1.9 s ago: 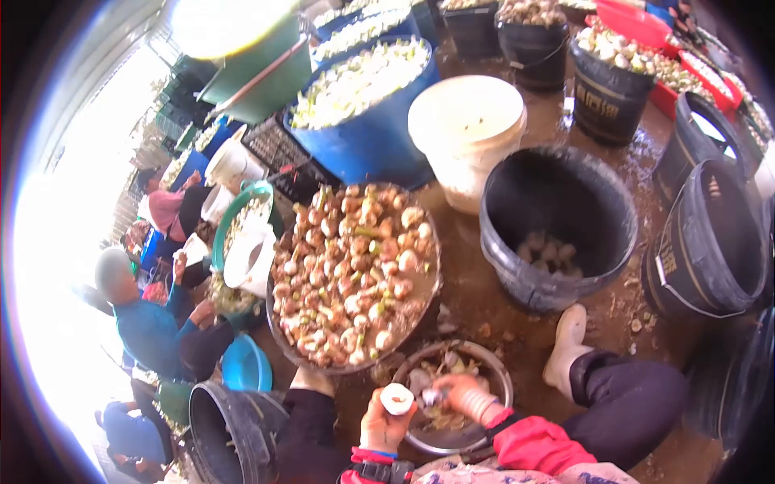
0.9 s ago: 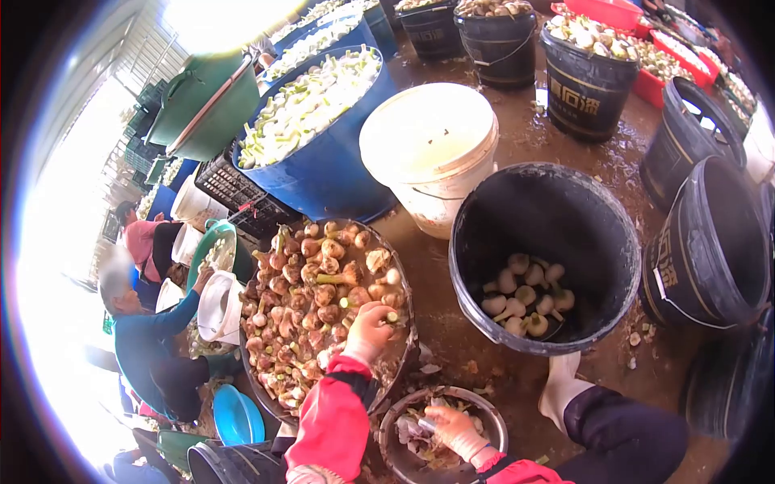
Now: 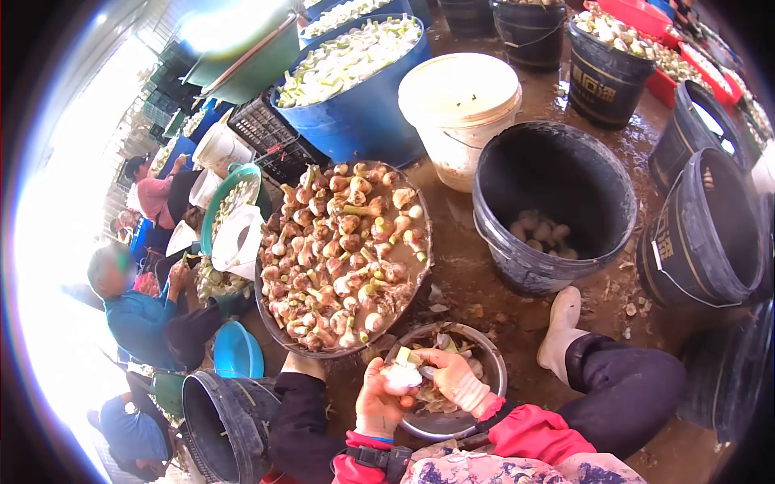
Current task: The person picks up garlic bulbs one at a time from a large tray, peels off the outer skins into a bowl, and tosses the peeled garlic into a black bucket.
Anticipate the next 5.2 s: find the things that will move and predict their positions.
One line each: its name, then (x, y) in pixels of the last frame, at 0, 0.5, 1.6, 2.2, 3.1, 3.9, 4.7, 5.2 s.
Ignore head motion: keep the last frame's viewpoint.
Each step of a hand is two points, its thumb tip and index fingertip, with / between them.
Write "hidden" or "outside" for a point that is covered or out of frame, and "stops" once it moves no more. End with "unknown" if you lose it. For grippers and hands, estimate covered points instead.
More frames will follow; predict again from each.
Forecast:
small peeling knife: (426, 371) (421, 370) (447, 371) (442, 364) (436, 355) (415, 372) hidden hidden
garlic bulb: (401, 375) (397, 368) (372, 374) hidden hidden hidden hidden hidden
garlic bulb: (415, 212) (415, 212) (415, 212) (415, 212) (418, 218) (399, 371) (418, 363) (495, 278)
left hand: (389, 377)/(393, 364) (362, 354)/(389, 352) (344, 369)/(370, 364) (485, 251)/(515, 231) (425, 225)/(418, 221) (413, 380)/(400, 358) (403, 382)/(398, 365) (396, 367)/(401, 371)
right hand: (420, 372)/(410, 356) (418, 368)/(414, 347) (455, 365)/(445, 357) (455, 355)/(451, 345) (436, 355)/(433, 349) (410, 369)/(408, 352) (414, 365)/(404, 355) (459, 351)/(459, 341)

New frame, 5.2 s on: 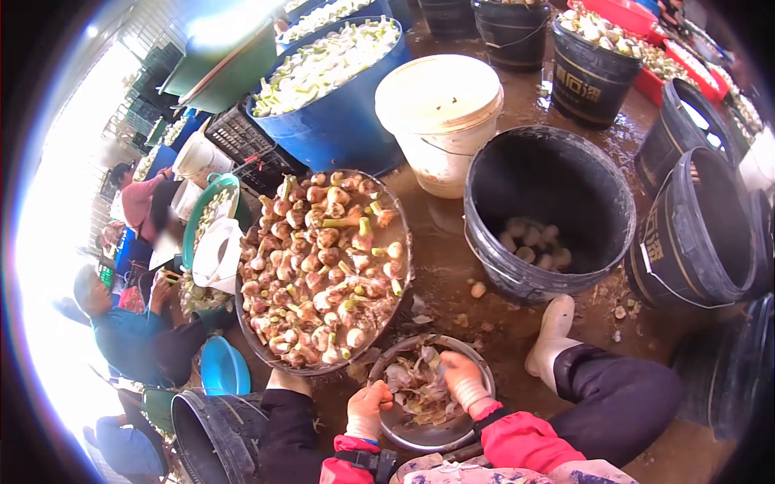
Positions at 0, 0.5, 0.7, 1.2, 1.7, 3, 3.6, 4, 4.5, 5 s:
small peeling knife: hidden hidden hidden (404, 407) (405, 426) (410, 407) (395, 383) (410, 397) (402, 396) (403, 393)
garlic bulb: (478, 289) (465, 301) (460, 305) (382, 385) (382, 432) (211, 457) hidden hidden hidden hidden
garlic bulb: hidden hidden hidden hidden hidden (320, 338) (361, 374) (397, 403) (384, 398) (379, 385)
left hand: (379, 385)/(386, 388) (417, 382)/(420, 383) (411, 370)/(414, 367) (389, 385)/(385, 367) (401, 437)/(375, 396) (323, 355)/(321, 347) (370, 386)/(365, 363) (406, 412)/(391, 388) (368, 398)/(382, 383) (376, 381)/(367, 374)
right hand: (444, 364)/(443, 354) (460, 307)/(459, 291) (460, 310)/(455, 298) (402, 407)/(395, 383) (396, 424)/(394, 416) (417, 408)/(403, 395) (394, 383)/(389, 363) (406, 394)/(404, 372) (400, 392)/(393, 377) (397, 392)/(392, 375)

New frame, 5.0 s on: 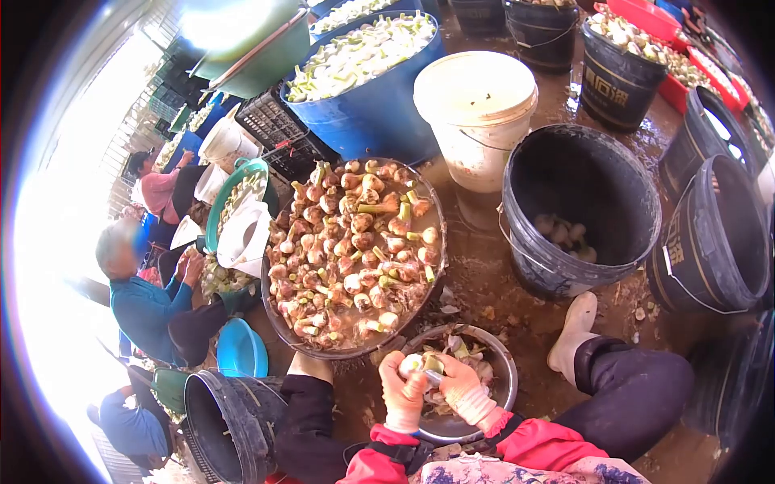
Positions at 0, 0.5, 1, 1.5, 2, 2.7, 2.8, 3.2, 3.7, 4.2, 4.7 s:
small peeling knife: (434, 378) (473, 353) (453, 371) (439, 383) (435, 370) (447, 375) (448, 376) (433, 383) (427, 391) hidden hidden
garlic bulb: (412, 368) (381, 385) (223, 408) hidden hidden hidden hidden hidden hidden hidden hidden
garlic bulb: hidden hidden hidden (373, 319) (416, 370) (433, 375) (433, 377) (417, 391) (404, 373) (391, 403) (407, 396)
left hand: (410, 364)/(399, 358) (353, 377)/(375, 379) (235, 406)/(238, 399) (379, 326)/(377, 316) (433, 383)/(424, 355) (448, 395)/(415, 365) (426, 385)/(414, 365) (409, 387)/(401, 364) (379, 343)/(405, 355) (376, 384)/(389, 383) (419, 391)/(401, 385)
right hand: (427, 376)/(423, 359) (466, 348)/(461, 328) (454, 396)/(441, 384) (443, 384)/(435, 371) (428, 367)/(429, 346) (448, 376)/(443, 354) (447, 374)/(437, 357) (426, 382)/(421, 375) (422, 391)/(416, 383) (462, 368)/(458, 362) (423, 388)/(414, 370)

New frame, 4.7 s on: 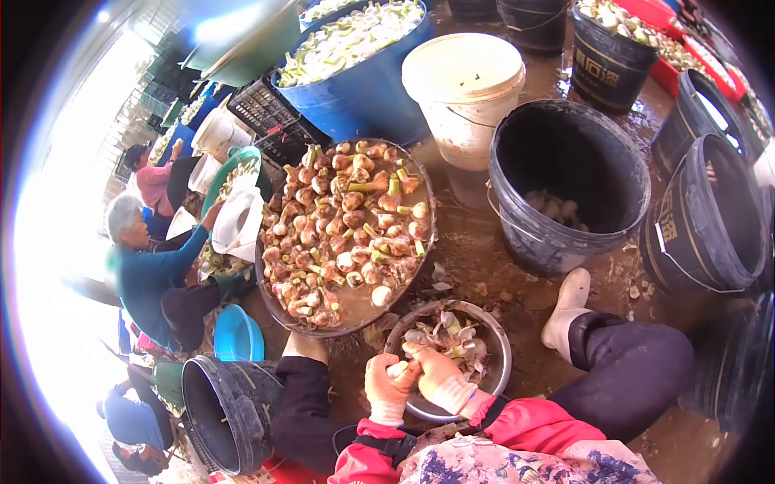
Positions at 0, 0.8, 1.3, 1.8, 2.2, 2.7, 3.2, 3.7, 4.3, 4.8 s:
small peeling knife: hidden hidden (433, 357) (437, 345) (427, 351) (427, 343) (434, 343) (437, 340) (414, 363) (440, 336)
garlic bulb: (398, 370) (384, 330) hidden hidden hidden hidden hidden hidden hidden hidden
garlic bulb: hidden hidden (414, 182) (399, 283) (414, 358) (401, 352) (409, 343) (399, 352) (391, 366) (385, 361)
left hand: (411, 364)/(393, 359) (357, 326)/(381, 323) (423, 184)/(421, 185) (400, 282)/(400, 269) (427, 366)/(407, 338) (392, 349)/(397, 339) (388, 334)/(413, 336) (382, 342)/(392, 338) (405, 368)/(383, 355) (367, 364)/(374, 350)
right hand: (415, 362)/(406, 344) (442, 381)/(421, 376) (430, 355)/(421, 348) (432, 342)/(429, 335) (418, 348)/(418, 332) (422, 340)/(419, 324) (430, 339)/(423, 323) (429, 336)/(425, 327) (409, 360)/(403, 341) (430, 333)/(425, 319)

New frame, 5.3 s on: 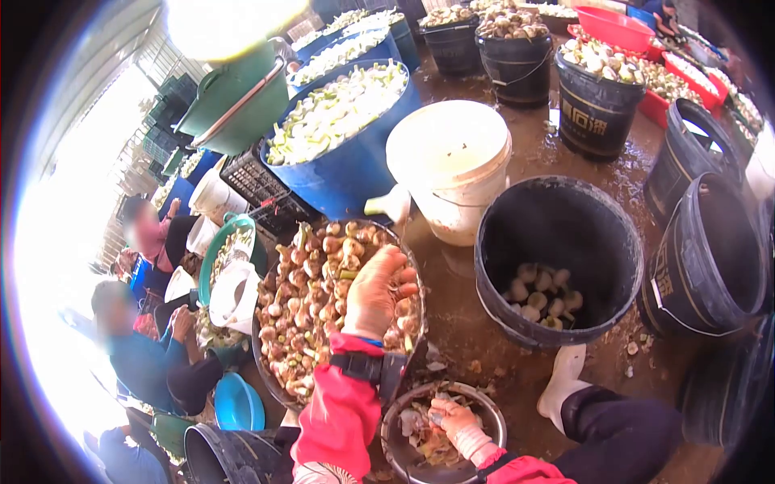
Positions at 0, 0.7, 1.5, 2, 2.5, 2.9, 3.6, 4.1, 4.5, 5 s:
small peeling knife: (436, 417) (438, 416) (425, 433) (423, 438) hidden hidden (426, 429) (426, 439) (428, 429) (433, 412)
garlic bulb: hidden (403, 318) (405, 435) (395, 435) (391, 429) (390, 446) (392, 450) (379, 321) hidden hidden
garlic bulb: hidden hidden hidden hidden hidden hidden hidden hidden (396, 307) (397, 411)
left hand: (393, 270)/(403, 264) (410, 326)/(401, 311) (420, 443)/(397, 426) (375, 429)/(393, 426) (357, 416)/(371, 407) (372, 435)/(383, 435) (370, 449)/(379, 441) (358, 318)/(378, 314) (409, 323)/(408, 302) (385, 409)/(393, 393)
right hand: (431, 415)/(431, 403) (435, 413)/(432, 402) (423, 430)/(419, 410) (413, 437)/(406, 426) (405, 447)/(401, 442) (421, 432)/(420, 426) (421, 424)/(416, 414) (422, 439)/(417, 433) (429, 428)/(419, 418) (429, 407)/(427, 395)

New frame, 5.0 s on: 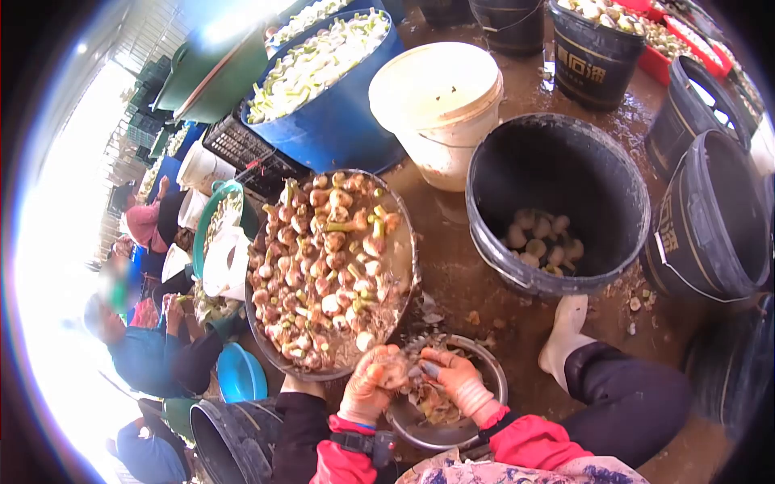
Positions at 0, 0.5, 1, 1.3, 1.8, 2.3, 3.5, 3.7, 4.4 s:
small peeling knife: (429, 369) (422, 398) (457, 379) (459, 361) (445, 375) (420, 396) (422, 392) (418, 393) (410, 406)
garlic bulb: (390, 369) (399, 388) (428, 358) (428, 358) (437, 362) (407, 402) (405, 403) (398, 401) (392, 399)
left hand: (376, 368)/(385, 349) (370, 384)/(385, 385) (411, 424)/(415, 411) (419, 350)/(418, 357) (426, 360)/(417, 358) (429, 413)/(397, 386) (405, 409)/(398, 387) (400, 411)/(391, 384) (377, 393)/(393, 387)
right hand: (424, 363)/(422, 351) (414, 398)/(416, 365) (460, 380)/(453, 367) (459, 359)/(457, 346) (444, 368)/(450, 343) (414, 394)/(414, 370) (413, 390)/(408, 369) (411, 389)/(408, 369) (398, 405)/(396, 392)

